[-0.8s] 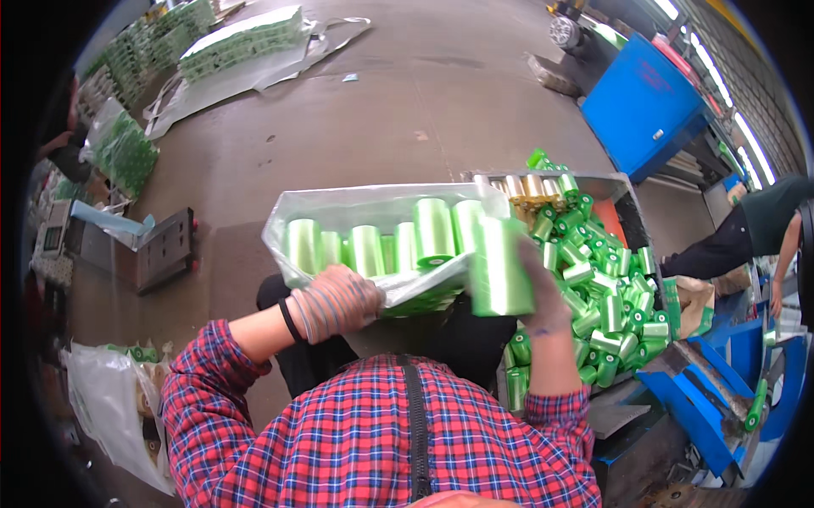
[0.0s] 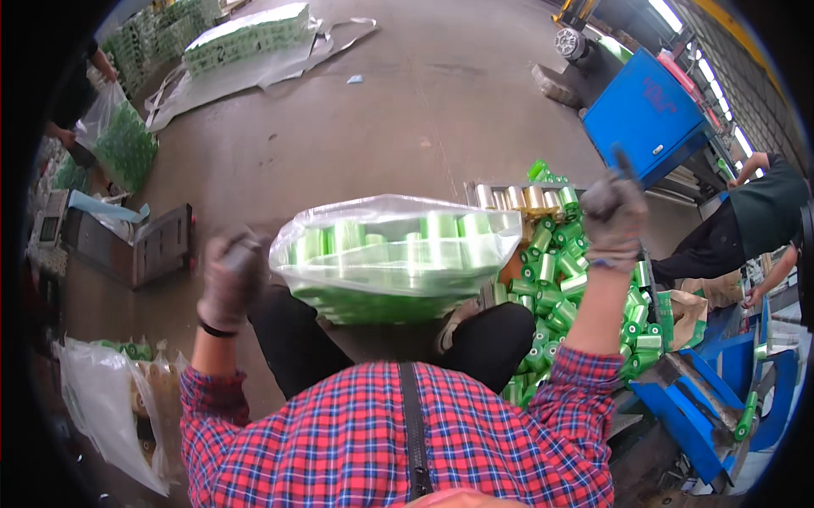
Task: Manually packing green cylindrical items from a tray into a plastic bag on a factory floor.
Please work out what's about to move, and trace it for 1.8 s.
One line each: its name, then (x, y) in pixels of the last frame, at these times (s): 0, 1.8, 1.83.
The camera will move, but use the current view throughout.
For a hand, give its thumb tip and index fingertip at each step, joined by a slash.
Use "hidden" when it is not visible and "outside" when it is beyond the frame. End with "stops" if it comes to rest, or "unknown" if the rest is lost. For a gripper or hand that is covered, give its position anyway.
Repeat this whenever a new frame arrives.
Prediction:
clear plastic bag of green rolls: (394, 260) (395, 210) (396, 214)
left hand: (248, 231)/(250, 247) (311, 199)/(316, 220) (316, 203)/(319, 227)
right hand: (603, 189)/(602, 182) (492, 203)/(486, 219) (491, 205)/(485, 224)

